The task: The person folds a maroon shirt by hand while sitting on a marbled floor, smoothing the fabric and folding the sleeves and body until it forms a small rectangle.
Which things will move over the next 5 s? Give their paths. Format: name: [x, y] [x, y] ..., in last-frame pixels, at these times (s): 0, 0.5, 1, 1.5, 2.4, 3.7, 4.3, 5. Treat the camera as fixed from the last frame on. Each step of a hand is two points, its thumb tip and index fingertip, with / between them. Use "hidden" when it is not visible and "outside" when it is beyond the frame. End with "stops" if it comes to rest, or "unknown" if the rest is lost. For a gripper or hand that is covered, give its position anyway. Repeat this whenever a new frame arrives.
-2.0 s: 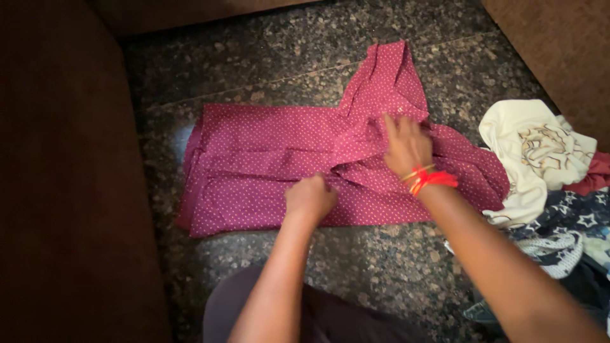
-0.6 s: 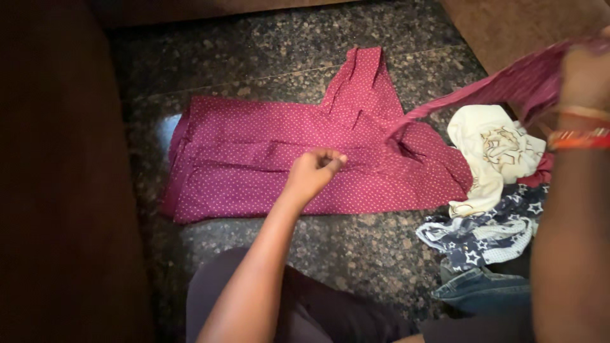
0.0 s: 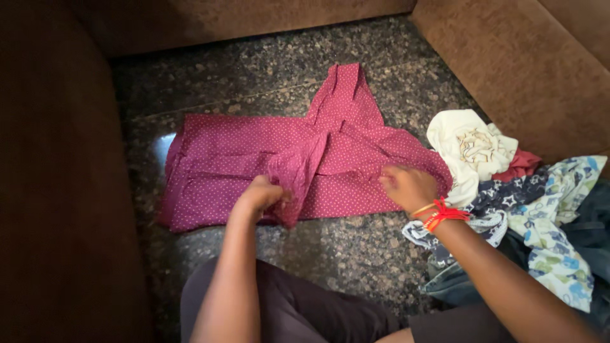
left hand: [290, 194]/[286, 189] [277, 172]/[293, 157] [226, 185]/[227, 170] [195, 179]/[186, 176] [189, 201]/[163, 213] [205, 135]/[202, 120] [194, 132]/[194, 129] [196, 118]/[191, 114]
right hand: [380, 179]/[384, 170] [383, 166]/[382, 143] [413, 164]/[412, 141] [404, 178]/[401, 157] [372, 216]/[376, 197] [326, 126]/[326, 106] [322, 131]/[325, 114] [322, 128]/[327, 108]

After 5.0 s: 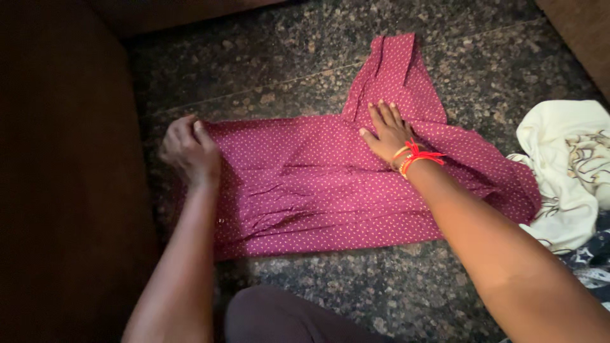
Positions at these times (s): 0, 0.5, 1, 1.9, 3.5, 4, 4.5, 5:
maroon polka-dot shirt: [353, 181] [348, 183] [345, 175] [346, 177] outside [355, 232] [356, 222] [350, 237]
left hand: [203, 125]/[197, 120] [285, 186]/[273, 154] [240, 155]/[209, 134] [187, 132]/[187, 129] [276, 205]/[272, 191] [190, 207]/[235, 186] [293, 216]/[254, 194] [153, 220]/[137, 219]
right hand: [362, 132]/[370, 105] [321, 188]/[331, 162] [404, 146]/[423, 132] [402, 104]/[401, 95] unknown

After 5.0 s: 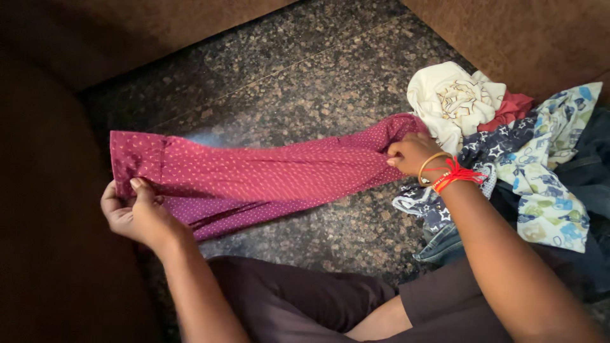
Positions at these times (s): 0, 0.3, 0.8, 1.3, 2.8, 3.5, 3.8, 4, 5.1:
maroon polka-dot shirt: [286, 176] [286, 179] [281, 174] [289, 181] [296, 180] [297, 178] [294, 178] [339, 145] [359, 157]
left hand: [137, 179]/[126, 180] [158, 194]/[135, 187] [147, 192]/[122, 186] [155, 184]/[145, 184] [227, 182]/[199, 174] [197, 204]/[177, 213] [204, 177]/[181, 183] [310, 127]/[334, 137] [331, 203]/[291, 167]
right hand: [390, 163]/[391, 156] [387, 179]/[379, 160] [407, 137]/[405, 138] [385, 164]/[386, 149] [350, 189]/[356, 160] [351, 188]/[356, 159] [335, 177]/[337, 159] [359, 136]/[330, 140] [417, 158]/[420, 153]

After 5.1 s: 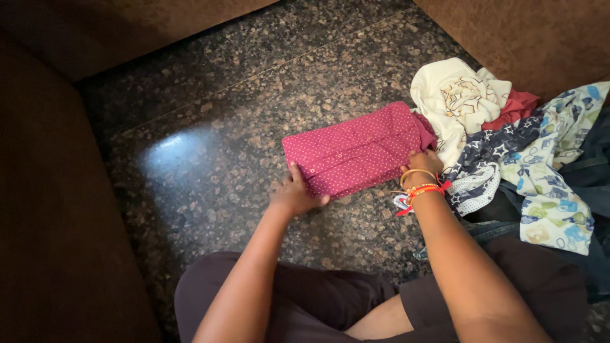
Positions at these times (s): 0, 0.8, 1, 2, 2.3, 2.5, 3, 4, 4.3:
maroon polka-dot shirt: [357, 152] [314, 181] [309, 186] [313, 188] [310, 188] [310, 184] [308, 182] [340, 176] [341, 177]
left hand: [329, 199]/[288, 162] [237, 191]/[222, 182] [279, 182]/[261, 159] [322, 216]/[297, 179] [300, 201]/[269, 162] [285, 203]/[253, 158] [262, 196]/[240, 155] [282, 221]/[274, 227] [280, 224]/[274, 227]
right hand: [416, 153]/[419, 149] [430, 157]/[432, 154] [389, 162]/[386, 155] [385, 213]/[392, 209] [370, 177]/[383, 185] [362, 181]/[374, 181] [373, 170]/[378, 173] [283, 196]/[281, 193] [280, 198]/[283, 194]

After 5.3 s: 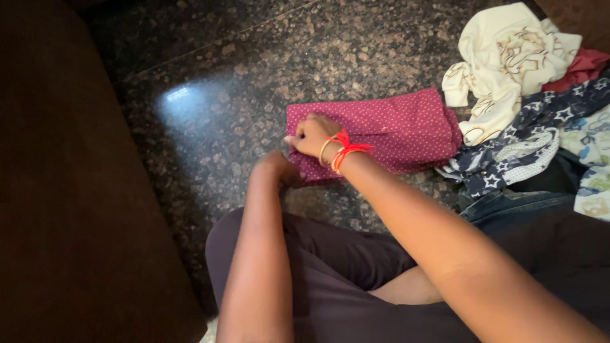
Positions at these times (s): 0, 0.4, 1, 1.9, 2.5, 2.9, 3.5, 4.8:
left hand: [297, 185]/[286, 182] [297, 180]/[288, 173] [295, 151]/[277, 153] [297, 148]/[283, 151] [294, 153]/[289, 149] [290, 150]/[287, 146] [289, 135]/[284, 136] [289, 149]/[282, 146]
right hand: [289, 142]/[302, 141] [284, 142]/[290, 139] [310, 144]/[306, 132] [310, 145]/[302, 134] [332, 148]/[308, 133] [320, 134]/[308, 123] [305, 135]/[301, 119] [297, 172]/[300, 152]

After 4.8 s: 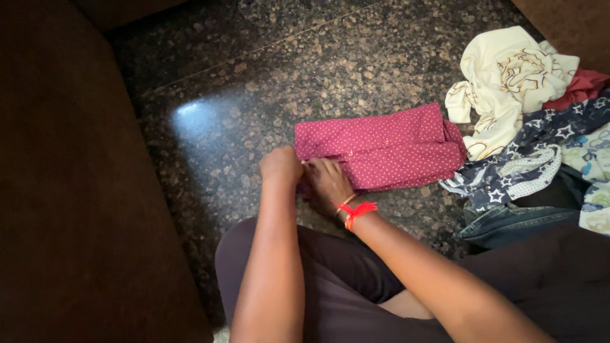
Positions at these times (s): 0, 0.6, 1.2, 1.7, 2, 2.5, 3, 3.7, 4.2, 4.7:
left hand: [296, 161]/[289, 158] [321, 182]/[312, 156] [344, 184]/[340, 164] [335, 184]/[324, 166] [347, 189]/[344, 168] [330, 190]/[299, 182] [327, 137]/[309, 121] [312, 132]/[276, 126] [344, 186]/[329, 142] [334, 204]/[286, 147]
right hand: [304, 184]/[308, 164] [377, 155]/[399, 128] [357, 193]/[347, 170] [380, 176]/[388, 158] [355, 195]/[351, 174] [413, 173]/[428, 156] [354, 152]/[357, 128] [410, 131]/[416, 115] [344, 183]/[342, 157] [403, 156]/[426, 136]

